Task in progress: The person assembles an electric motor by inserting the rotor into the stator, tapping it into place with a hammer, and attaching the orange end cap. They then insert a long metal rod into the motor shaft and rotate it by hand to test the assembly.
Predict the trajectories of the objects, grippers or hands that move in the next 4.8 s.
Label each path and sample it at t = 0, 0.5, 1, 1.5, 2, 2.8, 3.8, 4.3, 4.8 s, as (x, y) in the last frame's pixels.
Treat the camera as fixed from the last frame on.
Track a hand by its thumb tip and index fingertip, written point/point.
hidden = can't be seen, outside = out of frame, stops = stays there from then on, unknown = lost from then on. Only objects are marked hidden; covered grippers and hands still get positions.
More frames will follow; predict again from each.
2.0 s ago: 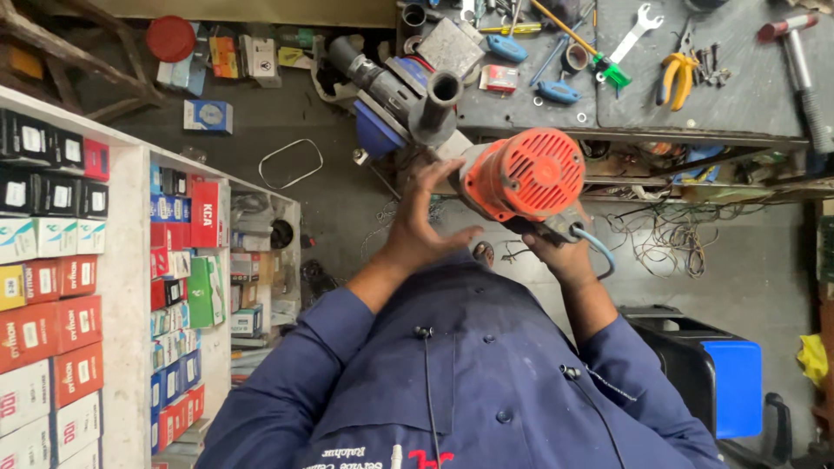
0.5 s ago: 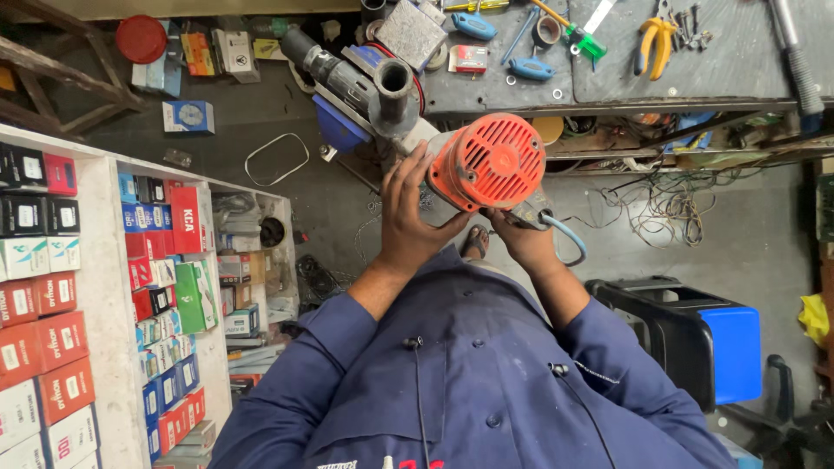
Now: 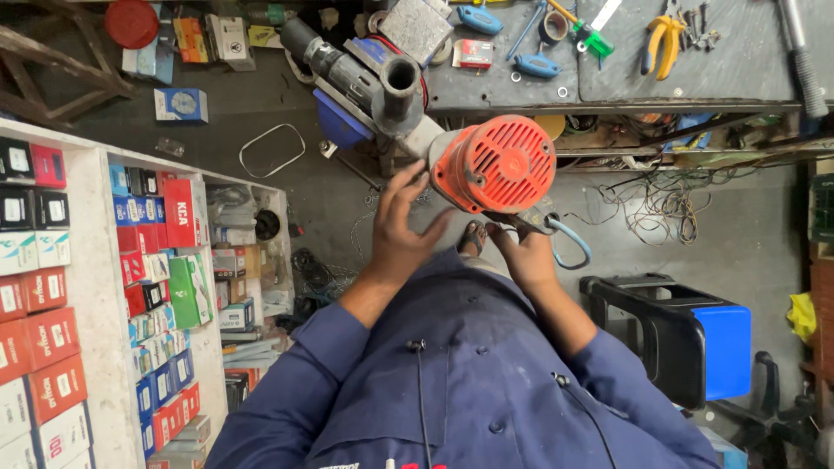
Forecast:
long dark screw: (704, 18) (704, 18) (704, 18) (704, 18) (730, 2) outside (747, 99) (649, 114) (517, 133)
bunch of long dark screws: (689, 26) (689, 26) (689, 26) (689, 26) (698, 22) (713, 16) outside (716, 156) (543, 296)
left hand: (451, 211)/(425, 180) (478, 266)/(460, 279) outside (767, 154)/(766, 103) (724, 5)/(726, 2) (725, 1)/(723, 1) outside (787, 153)/(766, 150) (556, 305)/(559, 287)
right hand: (488, 230)/(494, 210) (620, 352)/(583, 300) (771, 147)/(679, 136) outside (715, 5)/outside outside (764, 104)/(763, 95) (630, 121)/(626, 111) (540, 120)/(549, 112)

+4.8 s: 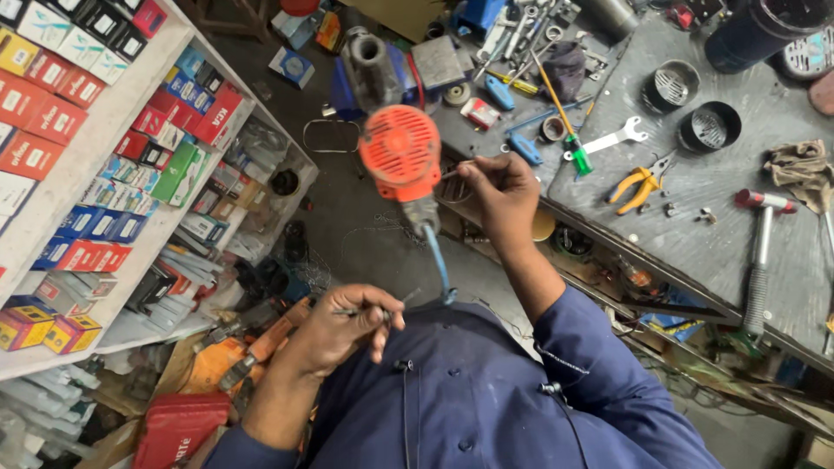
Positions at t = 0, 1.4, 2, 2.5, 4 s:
long dark screw: (451, 173) (477, 162) (450, 137) (424, 115) hidden
bunch of long dark screws: (388, 309) (366, 138) (361, 147) (361, 147) hidden
left hand: (381, 309)/(400, 303) (343, 139)/(355, 128) (348, 164)/(356, 137) (354, 167)/(359, 148) (375, 191)/(373, 193)
right hand: (468, 169)/(478, 168) (483, 170)/(494, 154) (462, 139)/(474, 115) (433, 121)/(435, 109) (657, 197)/(671, 189)

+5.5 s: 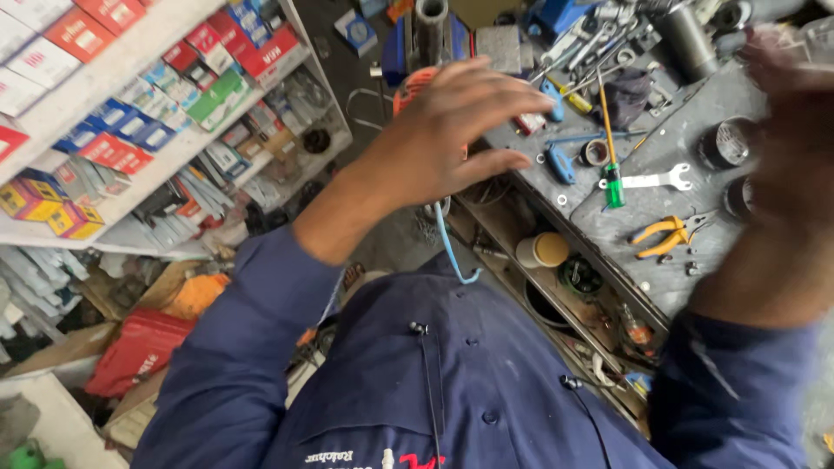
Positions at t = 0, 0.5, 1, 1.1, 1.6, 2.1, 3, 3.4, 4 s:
dark red T-handle rod wrench: hidden (544, 8) outside outside (491, 0) outside outside outside (535, 20)
left hand: (532, 166)/(550, 101) (500, 122)/(489, 100) (495, 130)/(490, 81) (502, 120)/(497, 81) (504, 137)/(492, 72) (617, 97)/outside (638, 98)/(655, 44) outside outside
right hand: (832, 63)/(790, 52) (544, 16)/(522, 6) (482, 51)/(524, 33) (477, 58)/(525, 9) (491, 79)/(496, 66) (492, 97)/(535, 80) (456, 177)/(463, 139) (462, 177)/(466, 151) (473, 192)/(473, 168)

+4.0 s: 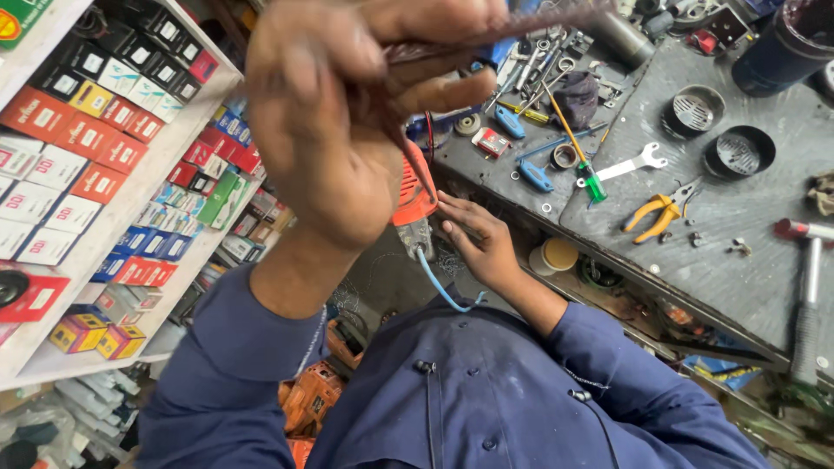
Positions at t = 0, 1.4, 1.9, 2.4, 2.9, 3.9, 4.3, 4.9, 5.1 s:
dark red T-handle rod wrench: (388, 120) (588, 181) (592, 154) (559, 155) (520, 129) (347, 107) (405, 125) (429, 116) (417, 127)
left hand: (330, 46)/(401, 66) (469, 209)/(474, 205) (472, 205)/(487, 193) (443, 202)/(453, 190) (440, 197)/(448, 184) (355, 99)/(412, 61) (466, 103)/(464, 101) (471, 35)/(487, 70) (419, 101)/(441, 101)

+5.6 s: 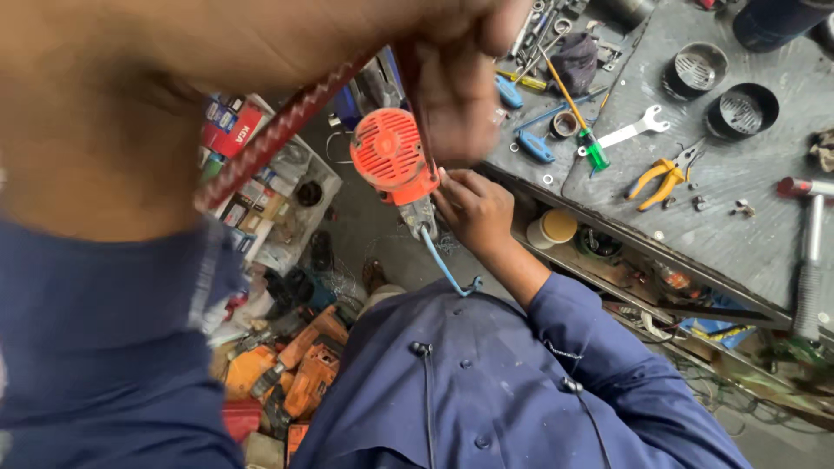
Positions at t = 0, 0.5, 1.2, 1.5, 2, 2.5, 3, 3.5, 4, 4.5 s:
dark red T-handle rod wrench: (417, 61) (418, 27) (383, 63) (477, 20) (522, 63) (515, 85) (505, 83) (501, 100) (500, 108) (522, 66)
right hand: (435, 191)/(442, 182) (436, 190)/(442, 182) (441, 191)/(447, 182) (556, 80)/(551, 52) (559, 15)/outside (538, 54)/(574, 29) (519, 36)/(554, 11) (501, 40)/(528, 10) (503, 42)/(527, 3) (509, 56)/(532, 11)

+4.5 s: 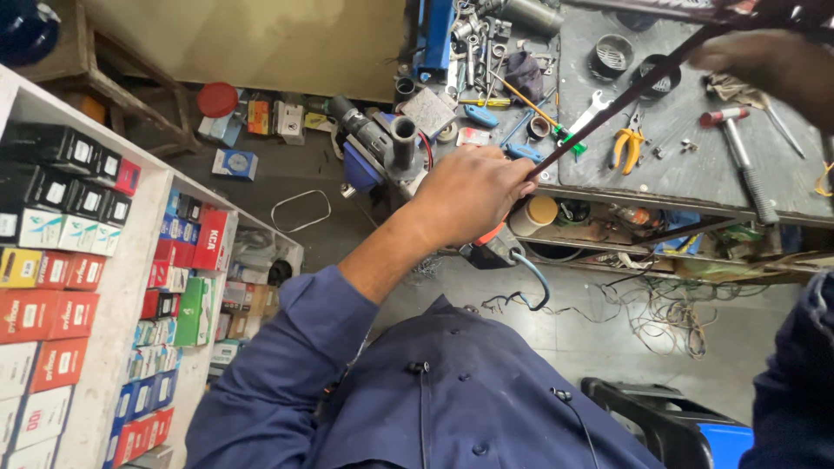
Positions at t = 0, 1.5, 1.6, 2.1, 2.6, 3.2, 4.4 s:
orange and grey rotary hammer drill: (477, 234) (489, 210) (472, 199) (458, 200) (460, 197) (461, 202) hidden
dark red T-handle rod wrench: (625, 99) (661, 37) (643, 27) (467, 69) (415, 84) (375, 87) (479, 108)
left hand: (532, 190)/(522, 179) (687, 87)/(652, 88) (679, 74)/(635, 73) (496, 102)/(478, 102) (442, 132)/(429, 127) (408, 116)/(400, 119) (550, 154)/(436, 46)
right hand: (660, 98)/(678, 65) (517, 267)/(507, 233) (518, 266)/(506, 232) (515, 262)/(502, 242) (513, 257)/(505, 242) (514, 256)/(506, 240) (440, 177)/(436, 166)

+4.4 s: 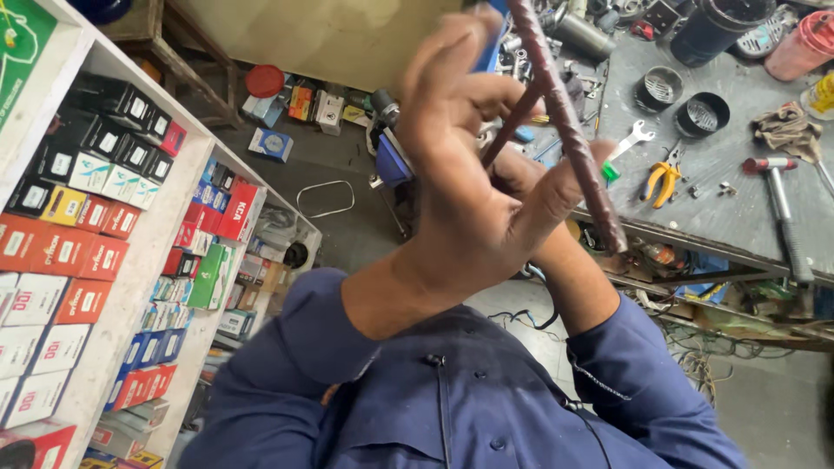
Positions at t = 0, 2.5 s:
left hand: (583, 166)/(489, 49) (669, 129)/(697, 118)
right hand: (469, 181)/(467, 170) (451, 214)/(461, 191)

